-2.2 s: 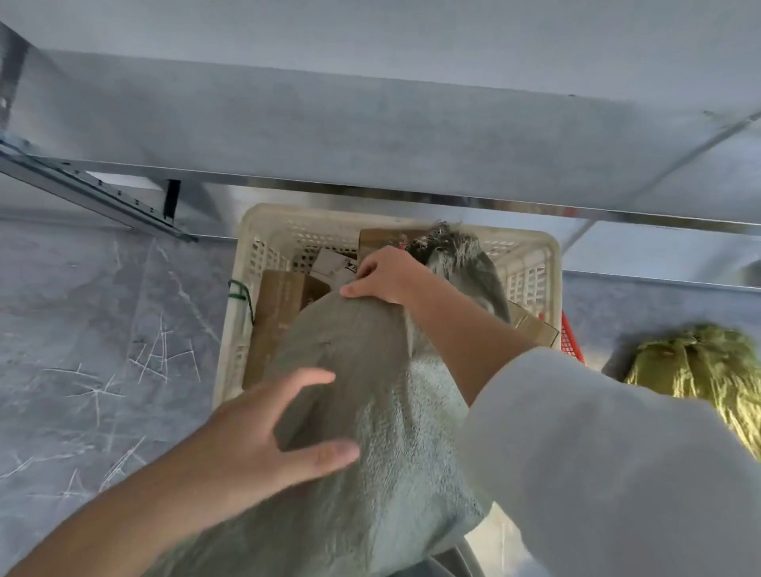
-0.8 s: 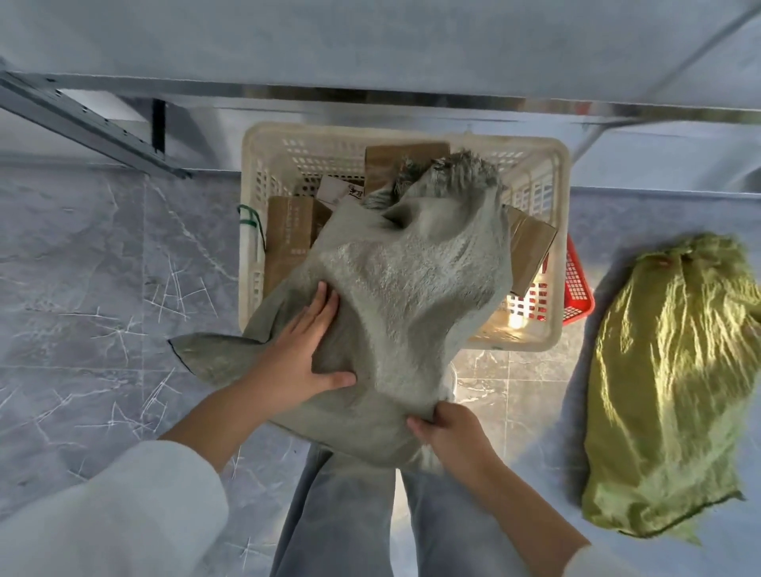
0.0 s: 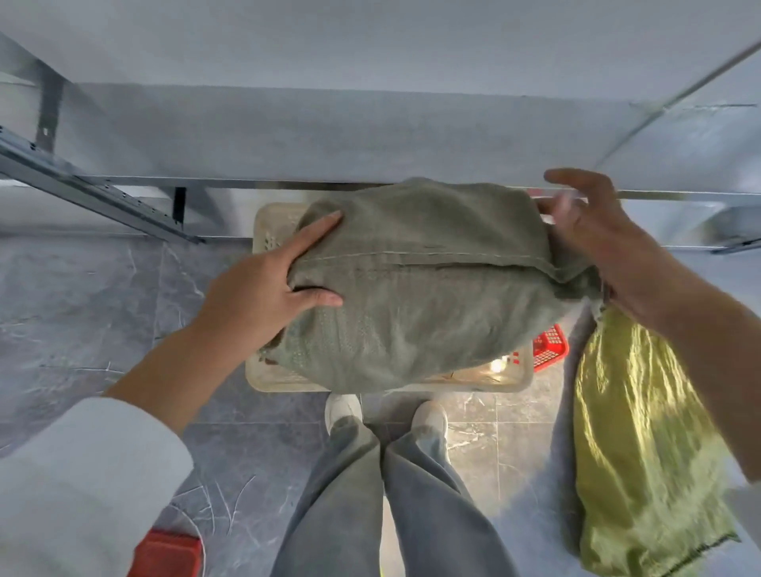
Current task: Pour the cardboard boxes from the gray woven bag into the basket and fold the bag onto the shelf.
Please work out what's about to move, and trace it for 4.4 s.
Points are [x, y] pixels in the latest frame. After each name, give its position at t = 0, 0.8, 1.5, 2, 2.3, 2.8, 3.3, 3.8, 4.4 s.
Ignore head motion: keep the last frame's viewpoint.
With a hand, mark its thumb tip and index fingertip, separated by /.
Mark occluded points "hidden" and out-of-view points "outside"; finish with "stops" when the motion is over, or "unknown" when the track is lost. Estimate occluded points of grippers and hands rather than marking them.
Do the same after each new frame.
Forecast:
gray woven bag: [422, 285] [455, 258] [418, 247] [463, 300] [468, 205] [405, 300] [370, 269] [447, 302] [466, 492]
left hand: [350, 307]/[342, 210] [260, 71]/[269, 91] outside [291, 187]/[203, 163] outside [193, 280]/[249, 257] [137, 202]/[189, 198] [202, 171]/[151, 58] [315, 337]/[305, 352]
right hand: [539, 205]/[533, 179] outside outside [708, 152]/outside outside [542, 321]/[571, 263] unknown

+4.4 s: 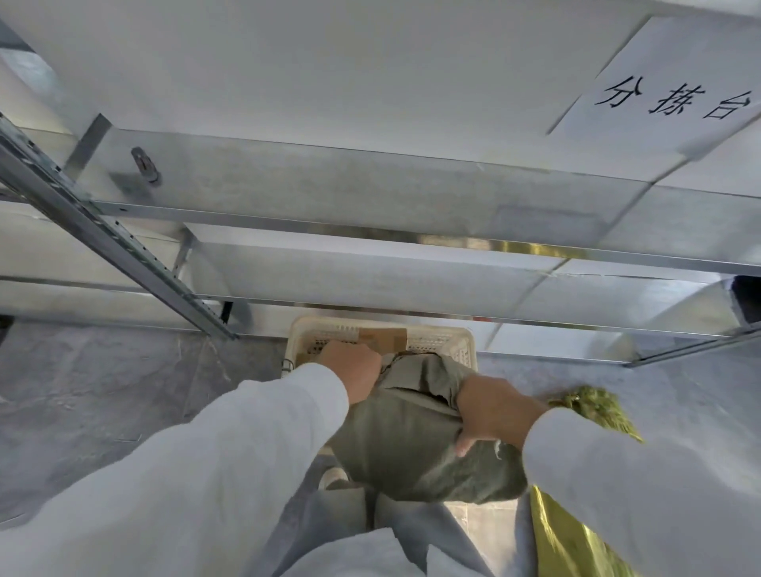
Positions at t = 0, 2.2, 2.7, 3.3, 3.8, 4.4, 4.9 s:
gray woven bag: [410, 428] [435, 405] [413, 410] [388, 415] [392, 432] [369, 472] [356, 468]
cardboard box with orange markings and white label: hidden hidden hidden hidden [460, 346] [433, 418] [426, 460]
cardboard box with round black icons: hidden hidden hidden hidden [366, 325] [348, 410] hidden
left hand: [362, 372]/[357, 378] [380, 405]/[385, 408] unknown
right hand: [454, 450]/[459, 411] [372, 456]/[368, 442] [565, 292]/[573, 276] [476, 322]/[484, 330] [405, 430]/[417, 429] [433, 525]/[438, 503] outside/[471, 576]

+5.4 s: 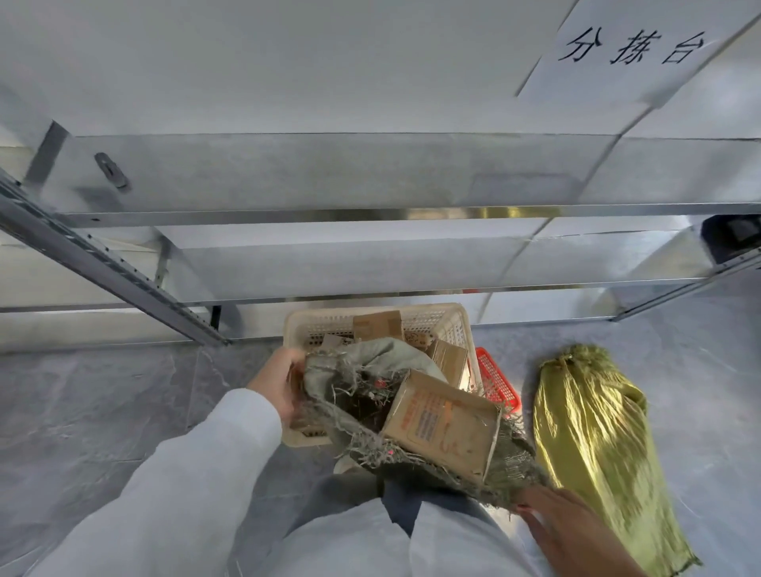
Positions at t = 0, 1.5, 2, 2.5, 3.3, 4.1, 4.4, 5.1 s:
gray woven bag: [375, 428] [388, 378] [394, 390] [392, 393] [396, 395] [417, 366] [419, 369] [432, 342]
left hand: [312, 369]/[315, 367] [344, 328]/[344, 332] [389, 357]/[386, 354] [346, 433]/[340, 409] [357, 416]/[345, 446] [356, 359]/[356, 369] [342, 338]/[338, 349] [343, 305]/[320, 309]
right hand: [511, 515]/[495, 496] [429, 345]/[439, 332] [410, 363]/[413, 354] [476, 416]/[479, 407] [418, 491]/[416, 482] [474, 357]/[479, 369] [490, 397]/[497, 390] [503, 287]/[515, 281]

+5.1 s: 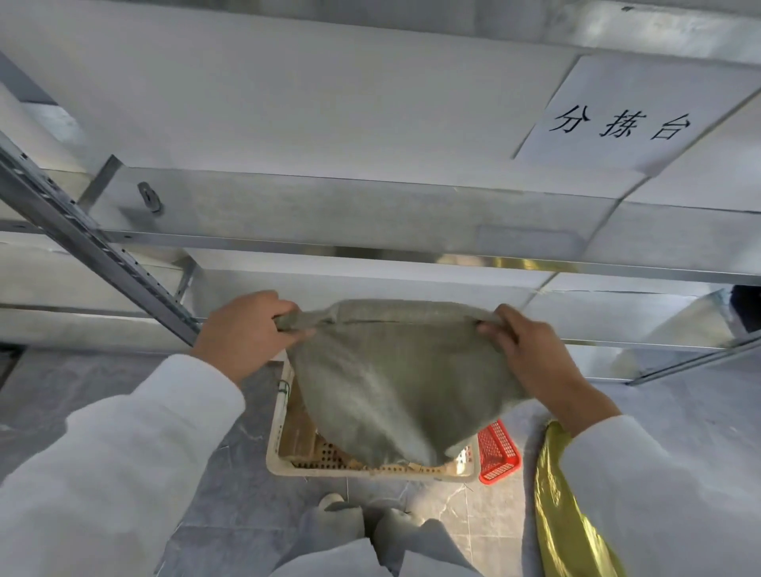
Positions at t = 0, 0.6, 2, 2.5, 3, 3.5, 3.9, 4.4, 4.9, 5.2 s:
gray woven bag: [398, 375] [378, 360] [382, 313] [396, 277] [388, 294] [392, 291] [468, 325] [598, 394] outside outside
left hand: [319, 331]/[298, 332] [314, 323]/[303, 335] [304, 264]/[279, 287] [294, 227]/[272, 254] [290, 171]/[258, 205] [352, 133]/[312, 184] [743, 240]/[659, 307] outside outside outside
right hand: [473, 330]/[485, 325] [443, 323]/[448, 329] [484, 247]/[484, 262] [518, 198]/[512, 217] [514, 202]/[541, 229] [543, 196]/[585, 234] [740, 214]/[623, 271] outside outside outside

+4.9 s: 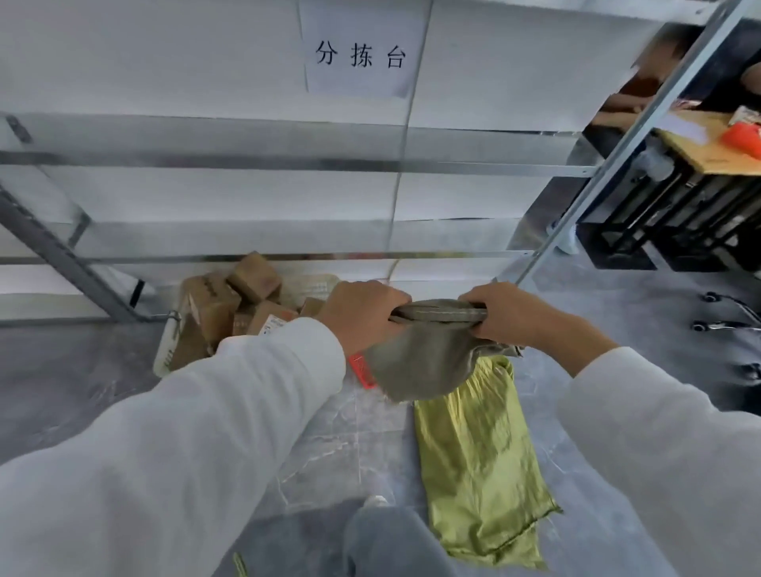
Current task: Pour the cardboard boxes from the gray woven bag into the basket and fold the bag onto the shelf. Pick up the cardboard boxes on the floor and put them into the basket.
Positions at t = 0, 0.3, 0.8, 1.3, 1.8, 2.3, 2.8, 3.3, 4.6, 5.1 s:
gray woven bag: [428, 351] [449, 390] [504, 352] [498, 317] [461, 437] [463, 402] stops
small taped cardboard box: [261, 423] [261, 423] [261, 423] [261, 423] [261, 423] [261, 423] [261, 423] hidden [262, 434] [209, 390]
left hand: [401, 316]/[395, 321] [482, 328]/[474, 335] [625, 270]/[616, 276] [591, 348]/[593, 329] [484, 491]/[484, 468] [469, 511]/[464, 503] [427, 426]/[421, 416] [247, 415]/[248, 411] [240, 426]/[252, 436] [175, 377]/[186, 376]
right hand: [478, 328]/[462, 325] [559, 345]/[550, 347] [686, 281]/[672, 279] [647, 339]/[622, 324] [535, 503]/[511, 482] [490, 515]/[482, 497] [466, 425]/[451, 401] [317, 404]/[306, 384] [253, 409]/[263, 427] [208, 365]/[213, 379]

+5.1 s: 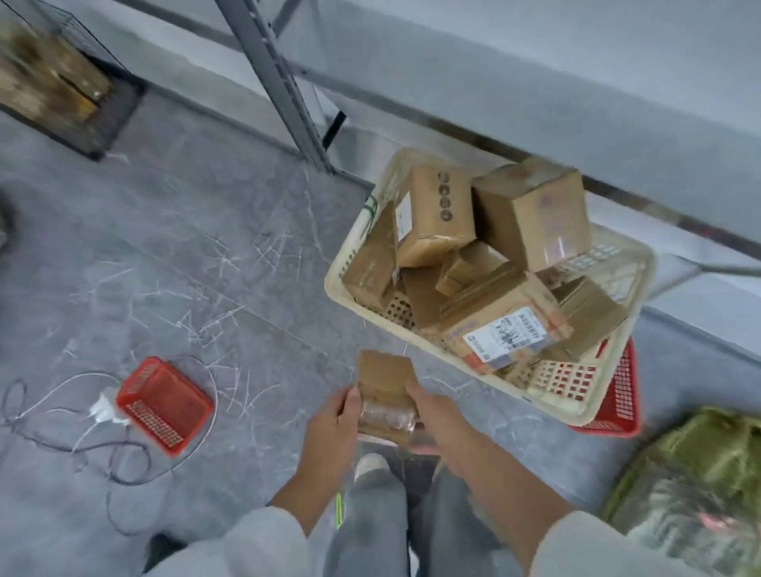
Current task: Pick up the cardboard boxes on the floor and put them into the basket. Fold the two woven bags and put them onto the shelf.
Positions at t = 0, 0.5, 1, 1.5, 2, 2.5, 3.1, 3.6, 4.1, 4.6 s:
gray woven bag: [684, 518] [684, 518] [684, 518] [684, 518] [684, 518] [684, 518] [684, 518] [684, 518] [684, 518] [588, 541]
small taped cardboard box: [386, 396] [403, 307] [403, 290] [394, 290] [394, 290] [394, 290] [394, 290] [394, 290] hidden hidden
left hand: [353, 390]/[368, 393] [369, 300]/[377, 296] [382, 288]/[385, 275] [447, 286]/[454, 272] unknown
right hand: [405, 383]/[402, 404] [416, 312]/[411, 315] [416, 291]/[424, 278] [506, 296]/[519, 271] unknown

